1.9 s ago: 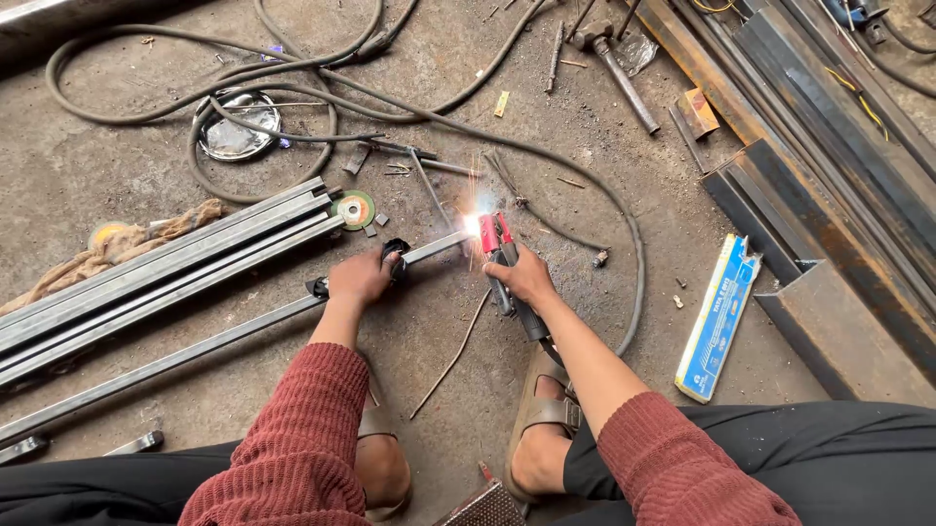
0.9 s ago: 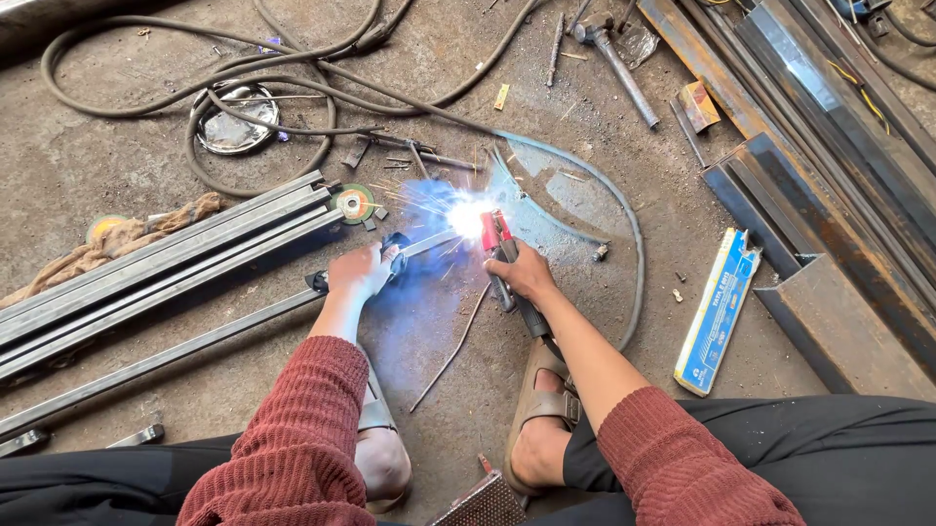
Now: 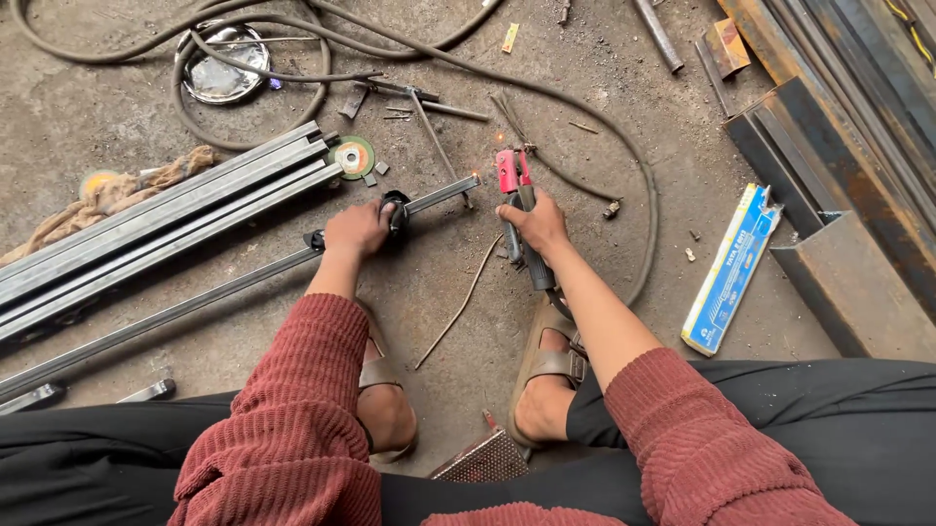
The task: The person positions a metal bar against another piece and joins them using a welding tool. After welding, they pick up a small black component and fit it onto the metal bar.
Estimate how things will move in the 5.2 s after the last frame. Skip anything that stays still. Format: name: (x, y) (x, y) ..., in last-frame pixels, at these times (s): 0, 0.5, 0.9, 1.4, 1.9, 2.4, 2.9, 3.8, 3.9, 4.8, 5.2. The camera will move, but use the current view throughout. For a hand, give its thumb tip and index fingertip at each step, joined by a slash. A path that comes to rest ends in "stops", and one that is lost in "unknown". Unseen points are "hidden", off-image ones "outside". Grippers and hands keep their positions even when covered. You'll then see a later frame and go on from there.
red and black electrode holder: (522, 209) (512, 211) (544, 206) (567, 214) (549, 195) (545, 202) (546, 206) (564, 193) (582, 187) (579, 197) (579, 197)
long square metal bar: (241, 282) (233, 279) (221, 291) (153, 305) (108, 364) stops
long square metal bar: hidden hidden hidden hidden hidden hidden outside (220, 249) (239, 249) (227, 246) (227, 246)
crumpled black hand pad: (373, 222) (363, 220) (366, 228) (359, 223) (88, 263) (116, 202) (172, 213) (321, 198) (348, 198) (441, 273) (454, 257)
thin bent metal rod: (464, 305) (464, 305) (464, 305) (464, 305) (464, 305) (464, 305) (464, 305) (464, 305) (464, 305) (468, 231) (456, 239)
left hand: (390, 205)/(378, 209) (397, 222)/(376, 201) (388, 210)/(373, 218) (386, 225)/(373, 209) (125, 213)/(110, 218) (100, 192)/(106, 194) (213, 218)/(210, 195) (325, 201)/(335, 182) (355, 197)/(363, 180) (456, 259)/(453, 256) (465, 250)/(450, 237)
right hand: (500, 210)/(517, 203) (492, 214)/(506, 207) (513, 211)/(552, 194) (544, 216)/(600, 188) (540, 190)/(599, 163) (535, 199)/(597, 166) (540, 214)/(602, 179) (536, 211)/(606, 168) (549, 204)/(621, 167) (498, 225)/(503, 215) (514, 181)/(514, 174)

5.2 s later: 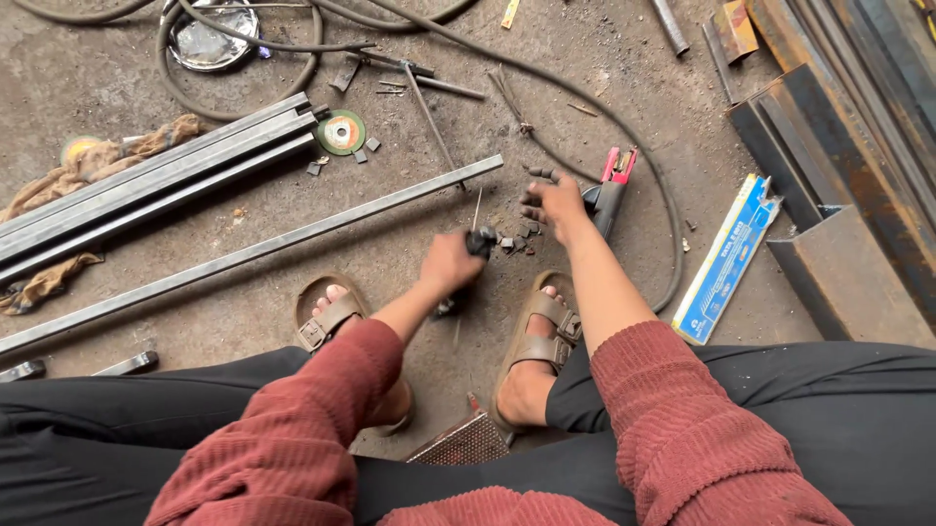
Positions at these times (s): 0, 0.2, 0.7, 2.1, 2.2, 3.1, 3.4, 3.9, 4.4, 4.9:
crumpled black hand pad: (468, 263) (466, 162) (479, 125) (395, 57) (395, 79) (444, 107) (457, 91) (483, 84) (482, 88) (494, 106)
thin bent metal rod: (471, 248) (476, 208) (496, 68) (386, 91) (392, 113) (431, 94) (447, 97) (468, 91) (470, 89) (483, 91)
small square metal cap: hidden hidden hidden (526, 167) (517, 181) (497, 191) (496, 189) (500, 179) stops
left hand: (479, 256)/(465, 242) (469, 158)/(458, 141) (480, 131)/(474, 105) (414, 66)/(418, 54) (407, 80)/(409, 70) (454, 116)/(462, 102) (464, 105)/(472, 88) (494, 88)/(499, 70) (494, 88)/(496, 72) (505, 107)/(505, 87)
right hand: (532, 186)/(532, 178) (528, 159)/(515, 172) (497, 113)/(486, 117) (522, 171)/(522, 165) (517, 177)/(518, 162) (497, 187)/(494, 182) (496, 185)/(495, 185) (501, 175)/(499, 175) stops

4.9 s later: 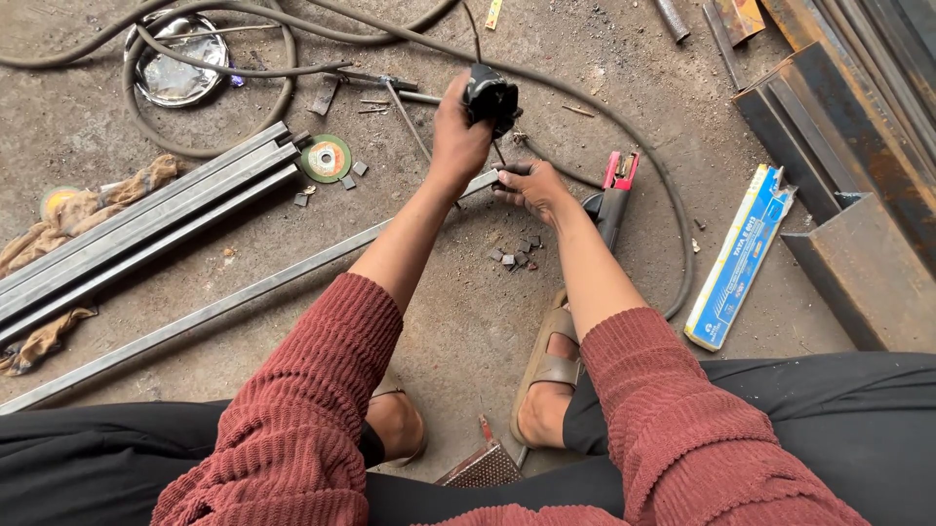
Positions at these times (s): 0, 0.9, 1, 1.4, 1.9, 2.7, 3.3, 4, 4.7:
red and black electrode holder: (613, 202) (613, 202) (613, 202) (613, 202) (613, 202) (613, 202) (613, 202) (622, 215) (602, 231)
crumpled black hand pad: (491, 99) (509, 126) (509, 129) (507, 125) (509, 123) (509, 123) (516, 126) (557, 116) (564, 112)
thin bent metal rod: (484, 85) (507, 102) (503, 102) (501, 109) (502, 109) (501, 106) (512, 104) (556, 95) (561, 93)
left hand: (503, 100)/(501, 79) (503, 138)/(511, 112) (498, 140)/(509, 111) (501, 136)/(506, 109) (506, 134)/(508, 107) (507, 133)/(509, 108) (513, 138)/(520, 105) (548, 126)/(557, 102) (558, 119)/(565, 99)
right hand: (501, 173)/(495, 169) (499, 190)/(493, 178) (501, 191)/(494, 178) (502, 192)/(495, 177) (502, 190)/(497, 173) (502, 190)/(497, 173) (524, 183)/(521, 161) (585, 219)/(662, 196) (600, 250)/(607, 207)

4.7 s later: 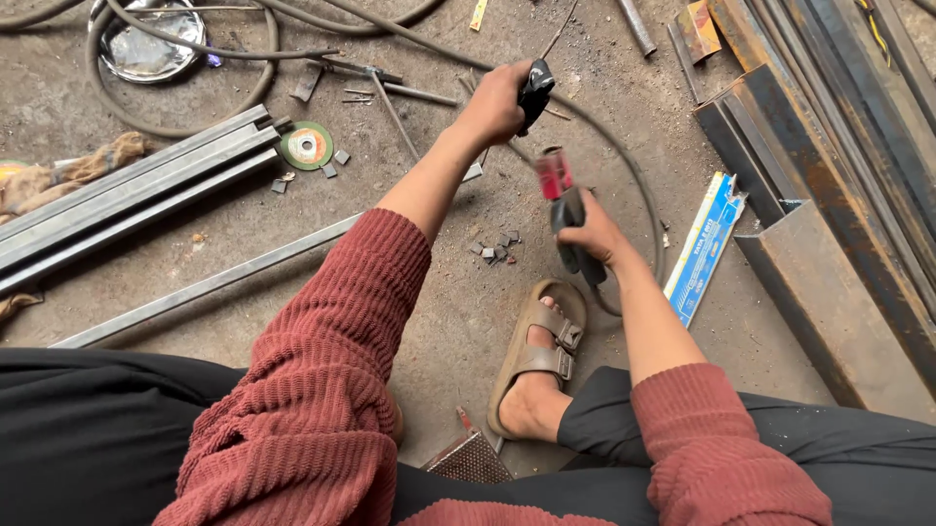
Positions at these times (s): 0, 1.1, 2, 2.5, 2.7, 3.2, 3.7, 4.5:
red and black electrode holder: (567, 212) (510, 221) (515, 218) (544, 201) (541, 196) (549, 149) (557, 141) (564, 131)
long square metal bar: (266, 256) (266, 256) (266, 256) (266, 256) (266, 256) (266, 256) (270, 227) (270, 226)
crumpled black hand pad: (534, 94) (530, 100) (534, 96) (533, 91) (532, 90) (450, 154) (399, 143) (379, 182)
thin bent metal rod: (537, 70) (528, 85) (535, 70) (529, 75) (528, 74) (443, 162) (453, 257) (453, 257)
left hand: (528, 100)/(536, 81) (526, 109)/(534, 84) (539, 104)/(539, 94) (523, 107)/(535, 77) (524, 107)/(533, 78) (465, 149)/(455, 136) (400, 144)/(400, 134) (383, 194)/(381, 175)
right hand: (560, 233)/(566, 193) (491, 259)/(525, 189) (492, 255)/(520, 195) (519, 237)/(563, 177) (516, 233)/(559, 173) (531, 149)/(563, 123) (556, 120)/(539, 133) (547, 122)/(543, 132)

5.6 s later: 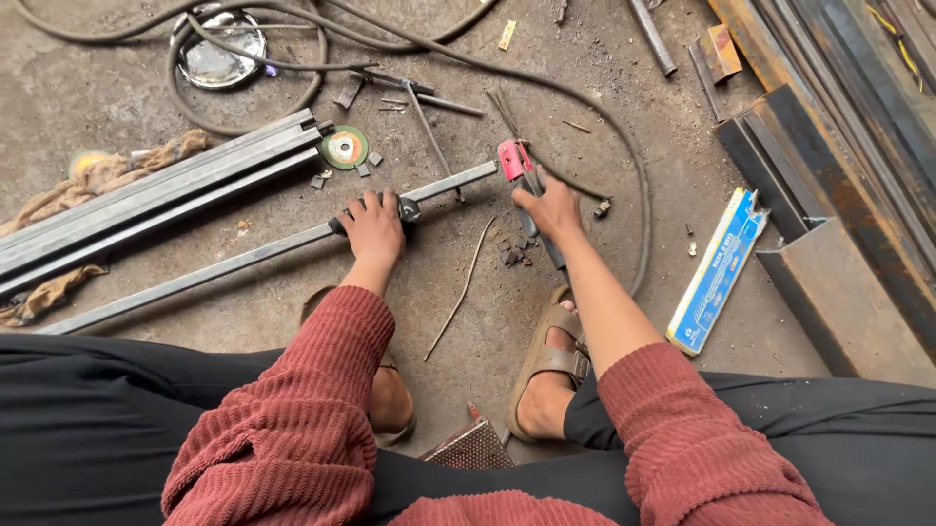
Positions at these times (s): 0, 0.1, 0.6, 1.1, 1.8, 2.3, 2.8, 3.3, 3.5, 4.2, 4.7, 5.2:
long square metal bar: (271, 250) (270, 249) (267, 250) (272, 249) (272, 248) (261, 249) (263, 248) (286, 250) (288, 251) (278, 253) (291, 250) (298, 249)
left hand: (387, 214)/(386, 187) (389, 214)/(386, 188) (394, 212)/(389, 185) (398, 219)/(392, 193) (393, 212)/(390, 187) (392, 212)/(388, 185) (391, 215)/(388, 187) (400, 216)/(395, 190) (401, 214)/(394, 189) (400, 213)/(396, 191) (406, 220)/(399, 193) (404, 212)/(399, 190)
right hand: (515, 195)/(543, 164) (512, 195)/(541, 163) (512, 200)/(528, 183) (519, 195)/(537, 178) (514, 197)/(532, 179) (512, 198)/(527, 184) (510, 200)/(530, 178) (524, 197)/(534, 190) (523, 201)/(537, 191) (521, 206)/(541, 187) stops

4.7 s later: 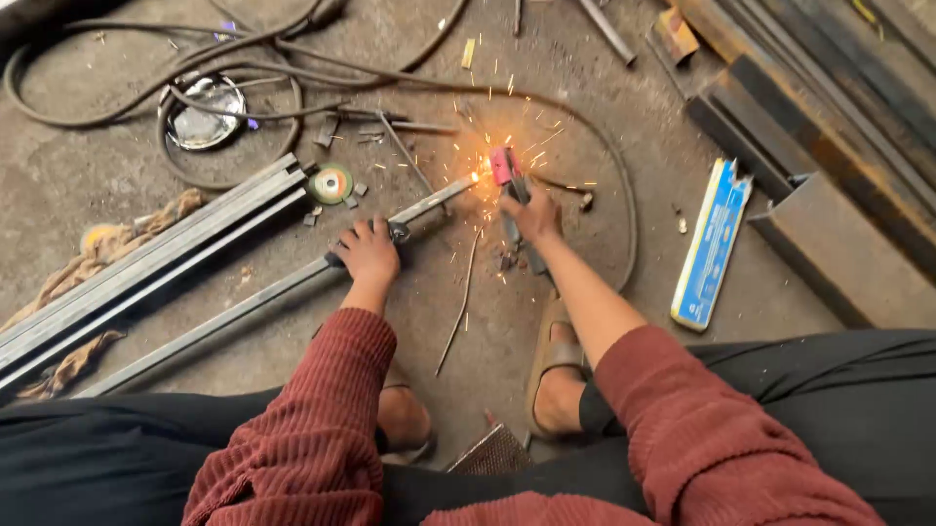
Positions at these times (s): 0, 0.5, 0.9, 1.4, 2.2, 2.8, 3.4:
long square metal bar: (275, 291) (278, 288) (267, 299) (273, 297) (268, 296) (260, 299) (259, 302)
left hand: (388, 243)/(377, 219) (384, 236)/(376, 216) (385, 239)/(377, 220) (376, 244)/(373, 229) (398, 260)/(389, 212) (393, 250)/(388, 206) (391, 255)/(385, 214)
right hand: (501, 202)/(513, 192) (498, 209)/(514, 186) (495, 214)/(511, 195) (523, 204)/(526, 200) (503, 209)/(503, 212) (500, 205)/(500, 203) (501, 207)/(499, 204)

